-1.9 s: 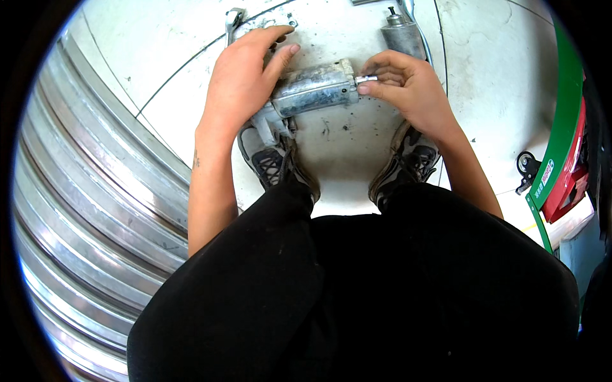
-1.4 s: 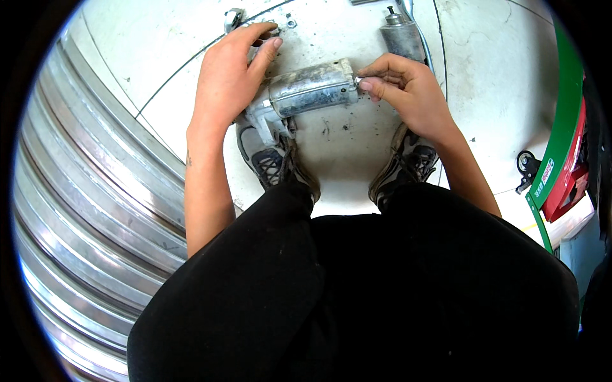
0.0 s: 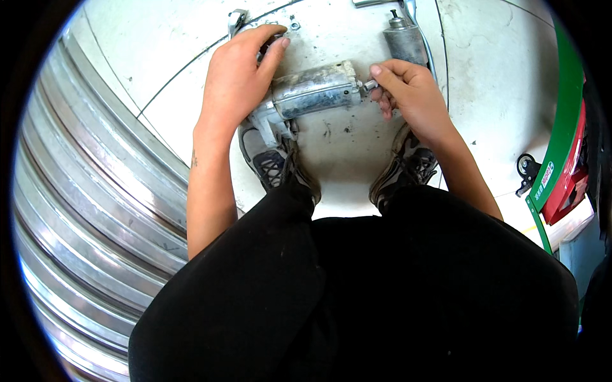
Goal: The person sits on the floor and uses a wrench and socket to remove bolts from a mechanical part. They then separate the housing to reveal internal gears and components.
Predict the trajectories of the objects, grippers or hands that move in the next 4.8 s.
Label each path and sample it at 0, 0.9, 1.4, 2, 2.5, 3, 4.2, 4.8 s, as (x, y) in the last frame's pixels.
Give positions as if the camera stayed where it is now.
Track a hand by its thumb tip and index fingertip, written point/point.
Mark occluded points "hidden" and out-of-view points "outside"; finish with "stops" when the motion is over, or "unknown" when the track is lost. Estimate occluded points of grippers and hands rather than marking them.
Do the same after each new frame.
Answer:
small chrome socket: (370, 85) (368, 83) (366, 83) (372, 82) (370, 83) hidden hidden (391, 89)
left hand: (284, 42)/(280, 29) (325, 95)/(322, 82) (321, 96)/(320, 81) (293, 99)/(291, 87) (299, 101)/(290, 87) (278, 103)/(277, 92) (292, 109)/(284, 83) (292, 103)/(283, 80)
right hand: (373, 66)/(368, 83) (364, 89)/(365, 81) (366, 80)/(361, 84) (370, 92)/(368, 81) (366, 68)/(365, 76) (358, 69)/(376, 103) (361, 79)/(364, 81) (368, 81)/(374, 96)

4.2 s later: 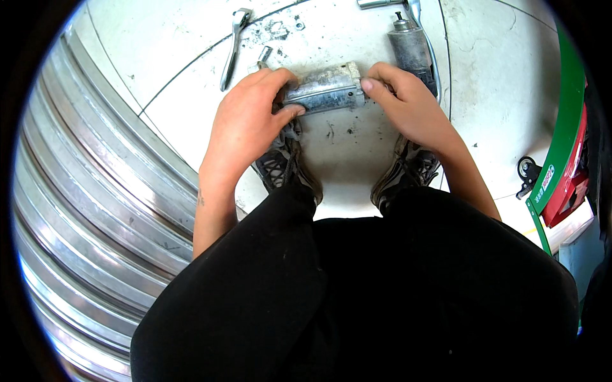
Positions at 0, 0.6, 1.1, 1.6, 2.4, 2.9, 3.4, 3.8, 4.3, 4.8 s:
small chrome socket: hidden (395, 91) (405, 84) (399, 91) (391, 81) (395, 82) (393, 82) (391, 81) (400, 74) hidden
left hand: (296, 110)/(288, 84) (295, 103)/(286, 81) (288, 106)/(279, 74) (274, 89)/(256, 64) (280, 67)/(264, 58) (277, 67)/(262, 65) (274, 67)/(263, 61) (280, 70)/(271, 60) stops
right hand: (365, 80)/(368, 82) (373, 83)/(378, 98) (376, 75)/(386, 96) (371, 84)/(376, 86) (364, 80)/(371, 89) (373, 84)/(374, 79) (372, 74)/(377, 91) (373, 75)/(375, 91) (373, 84)/(376, 71) (368, 76)/(371, 77)

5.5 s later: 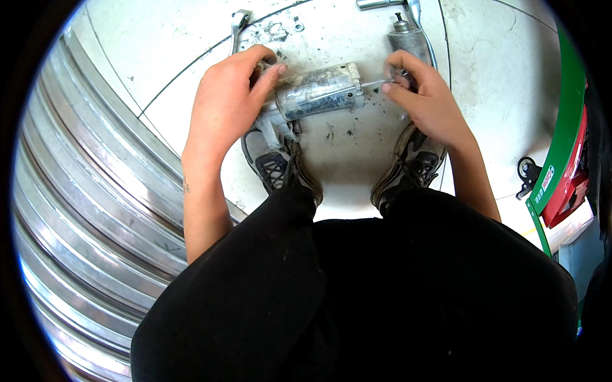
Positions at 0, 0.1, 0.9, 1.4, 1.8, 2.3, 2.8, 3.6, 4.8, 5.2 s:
grey metal starter motor: (302, 96) (302, 97) (305, 96) (324, 140) (308, 150) (305, 131) (316, 116) (310, 117) stops
small chrome socket: hidden hidden hidden hidden hidden hidden hidden (377, 70) (369, 90) (367, 99)
chrome ratchet wrench: (235, 46) (235, 46) (235, 46) (235, 46) (235, 46) (235, 46) (235, 46) (286, 89) (326, 124) (333, 141)
long thin through bolt: (348, 89) (362, 86) (424, 35) (343, 53) stops
long thin through bolt: hidden hidden hidden (329, 168) (311, 174) (314, 144) (333, 112) (332, 114) hidden hidden
left hand: (281, 70)/(270, 62) (288, 75)/(274, 61) (316, 111)/(324, 66) (323, 153)/(348, 113) (313, 136)/(329, 118) (305, 134)/(293, 99) (324, 126)/(313, 95) (287, 82)/(297, 78) (295, 73)/(348, 119) (305, 72)/(355, 134)
right hand: (386, 86)/(387, 82) (394, 88)/(396, 81) (449, 62)/(445, 68) (371, 76)/(376, 58) (365, 173)/(336, 112) (342, 157)/(351, 112) (358, 129)/(373, 117) (380, 86)/(369, 66) (362, 105)/(357, 74) (352, 109)/(352, 78)

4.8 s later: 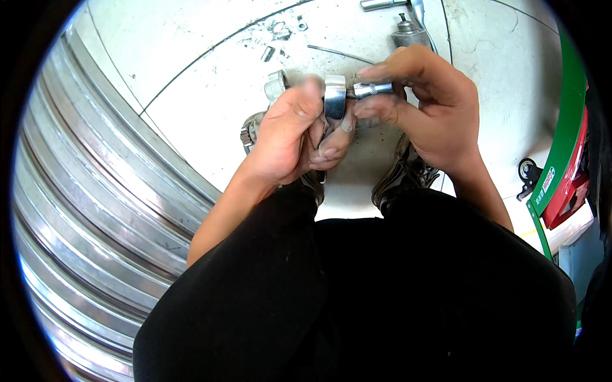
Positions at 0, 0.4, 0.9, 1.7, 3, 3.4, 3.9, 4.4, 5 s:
small chrome socket: (373, 90) (371, 98) (394, 49) (382, 91) (376, 90) (380, 87) (358, 91) (364, 90) (377, 92)
chrome ratchet wrench: (332, 122) (338, 138) (426, 85) (412, 125) (403, 124) (421, 84) (361, 41) (357, 43) (383, 43)
left hand: (300, 72)/(352, 118) (310, 70)/(358, 133) (387, 106)/(388, 63) (365, 116)/(372, 75) (364, 119)/(365, 80) (379, 103)/(369, 82) (362, 97)/(359, 85) (361, 97)/(360, 79) (359, 117)/(362, 73)
right hand: (366, 104)/(361, 73) (355, 108)/(357, 78) (418, 94)/(416, 55) (407, 119)/(400, 92) (401, 106)/(396, 76) (402, 74)/(385, 78) (375, 94)/(380, 87) (377, 97)/(362, 79) (390, 93)/(381, 75)

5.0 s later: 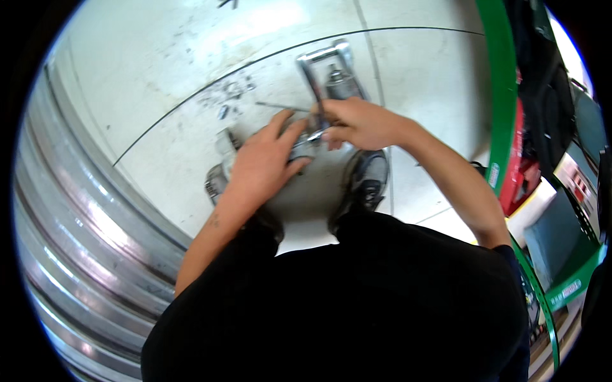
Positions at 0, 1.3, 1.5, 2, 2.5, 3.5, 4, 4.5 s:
small chrome socket: (313, 137) (311, 132) (314, 132) (324, 129) hidden hidden hidden hidden
chrome ratchet wrench: (314, 94) (345, 153) (332, 97) (330, 94) (296, 116) stops
long thin through bolt: hidden (274, 153) (284, 148) (288, 151) stops
left hand: (301, 160)/(299, 123) (251, 135)/(255, 124) (269, 153)/(273, 145) (267, 153)/(266, 153) (286, 155)/(280, 139) (299, 160)/(287, 131) stops
right hand: (323, 136)/(315, 121) (325, 136)/(320, 133) (320, 134)/(318, 129) (327, 132)/(330, 123) (323, 124)/(338, 137) (310, 140)/(318, 145) (307, 130)/(318, 150) (309, 138)/(314, 144)

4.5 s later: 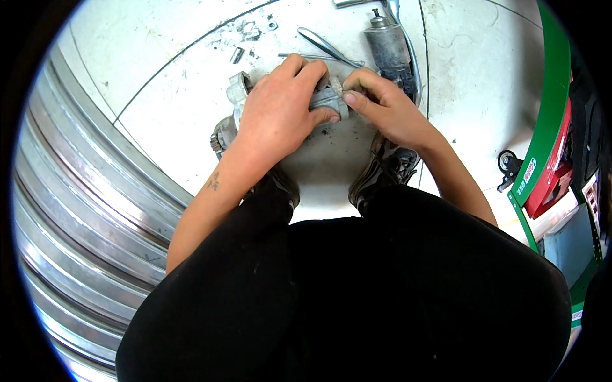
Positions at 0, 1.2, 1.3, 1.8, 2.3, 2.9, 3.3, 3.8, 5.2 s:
right hand: (345, 90)/(349, 99) (345, 88)/(349, 97) (345, 90)/(347, 96) (343, 83)/(350, 99) (353, 77)/(356, 88) (344, 77)/(357, 102) (345, 89)/(349, 100) (344, 85)/(354, 105) (347, 96)/(353, 91)

